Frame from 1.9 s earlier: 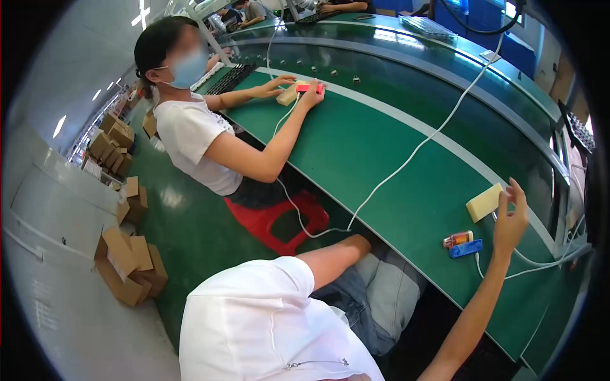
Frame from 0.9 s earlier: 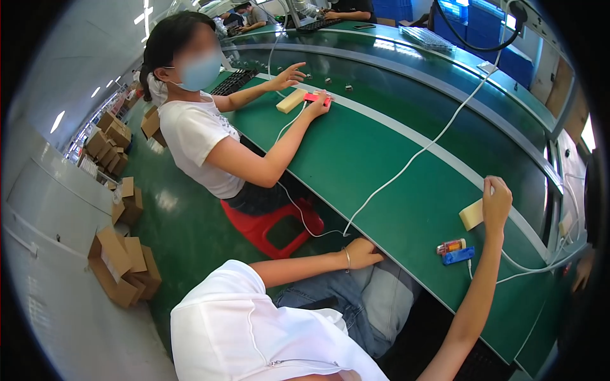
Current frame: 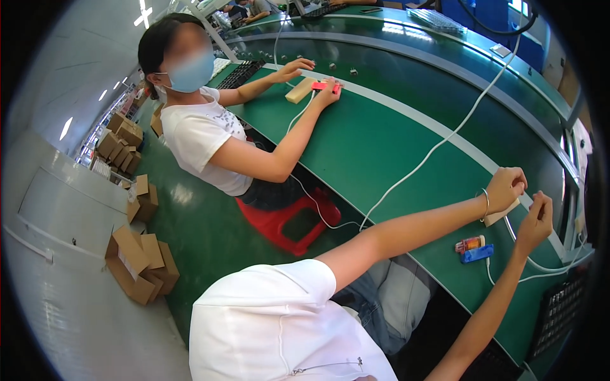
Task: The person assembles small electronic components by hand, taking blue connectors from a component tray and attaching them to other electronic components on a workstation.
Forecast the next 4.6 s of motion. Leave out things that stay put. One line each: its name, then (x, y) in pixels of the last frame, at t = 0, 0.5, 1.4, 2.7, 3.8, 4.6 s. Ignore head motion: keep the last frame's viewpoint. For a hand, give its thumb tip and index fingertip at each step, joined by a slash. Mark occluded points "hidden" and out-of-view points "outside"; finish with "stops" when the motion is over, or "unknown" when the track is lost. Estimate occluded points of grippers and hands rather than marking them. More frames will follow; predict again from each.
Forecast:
left hand: (521, 184)/(522, 187) (525, 197)/(523, 201) (523, 198)/(522, 202) (523, 201)/(521, 202) (519, 201)/(521, 207) (516, 201)/(518, 206)
right hand: (540, 193)/(536, 196) (526, 190)/(524, 196) (524, 188)/(521, 195) (522, 189)/(520, 195) (553, 240)/(560, 223) (554, 253)/(564, 234)

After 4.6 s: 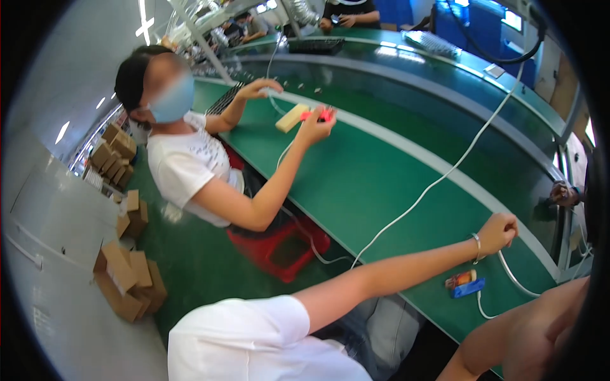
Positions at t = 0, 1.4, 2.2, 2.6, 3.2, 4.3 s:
blue corded tool with attached orange lighter: (465, 284) (465, 284) (465, 284) (466, 294) (532, 236) (559, 265)
left hand: (511, 233)/(512, 238) (513, 233)/(513, 239) (514, 221)/(515, 231) (508, 201)/(511, 210) (544, 301)/(546, 299) (561, 304)/(571, 290)
right hand: (547, 298)/(559, 280) (520, 274)/(533, 254) (472, 295)/(480, 271) (469, 306)/(475, 281) (522, 236)/(532, 224) (562, 255)/(557, 244)

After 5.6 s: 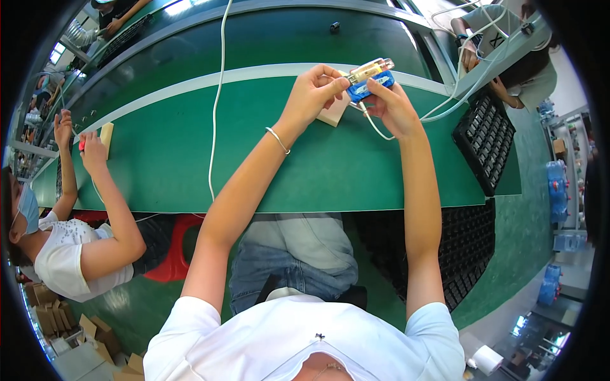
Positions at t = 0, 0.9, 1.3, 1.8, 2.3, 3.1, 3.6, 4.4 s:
blue corded tool with attached orange lighter: (370, 81) (354, 84) (343, 82) (347, 83) (348, 84) (350, 37) (354, 65) (365, 83)
small electronic component with metal pins: hidden hidden hidden hidden hidden (304, 69) (328, 74) (341, 88)
left hand: (347, 79)/(341, 83) (464, 178)/(457, 174) (471, 139)/(473, 135) (477, 153)/(479, 146) (497, 167)/(504, 159) (305, 70)/(305, 64) (322, 77)/(324, 71) (340, 93)/(339, 85)
right hand: (368, 78)/(359, 75) (345, 96)/(356, 79) (335, 93)/(347, 84) (338, 92)/(349, 85) (338, 93)/(349, 80) (341, 45)/(351, 40) (346, 62)/(347, 61) (358, 81)/(352, 81)

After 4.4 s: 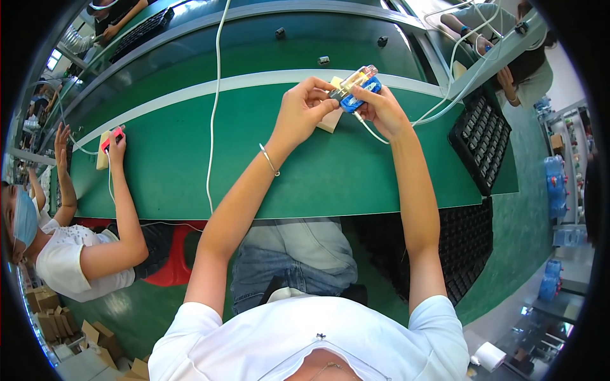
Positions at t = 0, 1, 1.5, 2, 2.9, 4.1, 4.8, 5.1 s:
blue corded tool with attached orange lighter: (359, 89) (363, 85) (335, 88) (343, 91) (353, 43) (362, 87) (343, 90) (335, 88)
small electronic component with metal pins: hidden hidden hidden hidden (308, 73) (339, 90) hidden hidden
left hand: (335, 99)/(333, 91) (363, 88)/(360, 80) (463, 132)/(463, 129) (496, 159)/(493, 149) (310, 73)/(304, 69) (340, 93)/(332, 93) (479, 177)/(477, 168) (471, 141)/(471, 136)
right hand: (353, 87)/(346, 87) (353, 92)/(359, 80) (329, 99)/(340, 91) (335, 100)/(346, 90) (341, 51)/(351, 47) (359, 87)/(349, 84) (333, 98)/(343, 84) (328, 99)/(340, 88)

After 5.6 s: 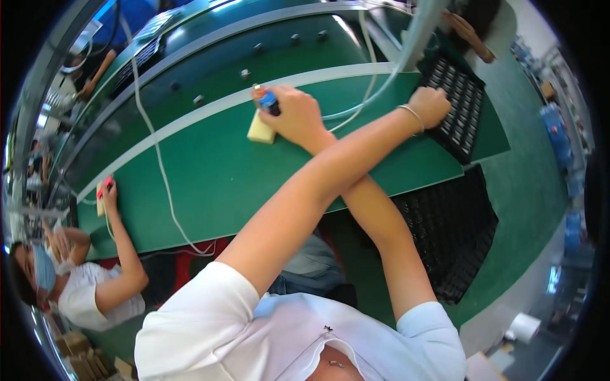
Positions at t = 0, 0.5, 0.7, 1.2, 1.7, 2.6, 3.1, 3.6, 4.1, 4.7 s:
blue corded tool with attached orange lighter: (266, 99) (266, 101) (265, 101) (267, 52) (259, 62) (278, 100) (270, 99) (263, 99) (264, 98) (273, 97)
small electronic component with metal pins: hidden hidden hidden (223, 98) (225, 99) (259, 110) hidden hidden hidden hidden
left hand: (435, 114)/(438, 107) (473, 127)/(474, 112) (413, 124)/(409, 99) (224, 100)/(222, 96) (229, 100)/(228, 99) (262, 116)/(258, 112) (290, 101)/(288, 95) (443, 122)/(441, 118) (449, 127)/(448, 119) (376, 106)/(382, 77)
right hand: (258, 114)/(264, 97) (261, 113)/(268, 96) (259, 110)/(266, 94) (258, 64)/(269, 51) (251, 67)/(259, 64) (268, 99)/(268, 100) (266, 107)/(274, 93) (259, 112)/(267, 94) stops

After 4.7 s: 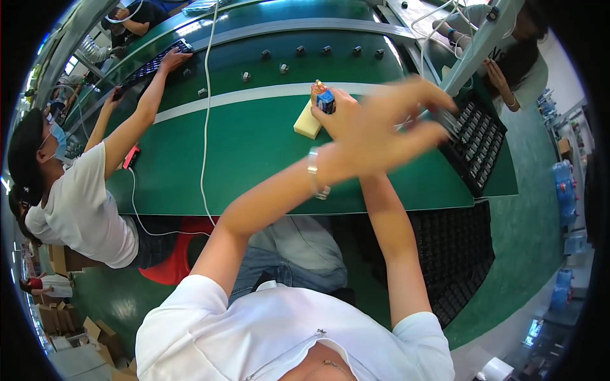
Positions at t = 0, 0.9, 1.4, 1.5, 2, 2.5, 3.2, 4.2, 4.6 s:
blue corded tool with attached orange lighter: (324, 98) (321, 100) (325, 80) (327, 65) (320, 64) (327, 97) (330, 101) (314, 101) (314, 99)
small electronic component with metal pins: hidden (285, 97) (284, 95) (281, 94) (282, 91) (304, 103) (307, 106) hidden hidden
left hand: (427, 125)/(436, 104) (279, 93)/(283, 93) (279, 92)/(280, 95) (276, 90)/(278, 95) (279, 90)/(279, 92) (306, 105)/(299, 104) (310, 107)/(305, 108) (441, 183)/(440, 172) (464, 149)/(466, 145)
right hand: (308, 106)/(318, 92) (311, 110)/(323, 100) (311, 91)/(324, 82) (314, 76)/(327, 67) (310, 70)/(318, 67) (315, 96)/(319, 94) (321, 98)/(318, 100) (308, 107)/(319, 99) (312, 110)/(320, 102)

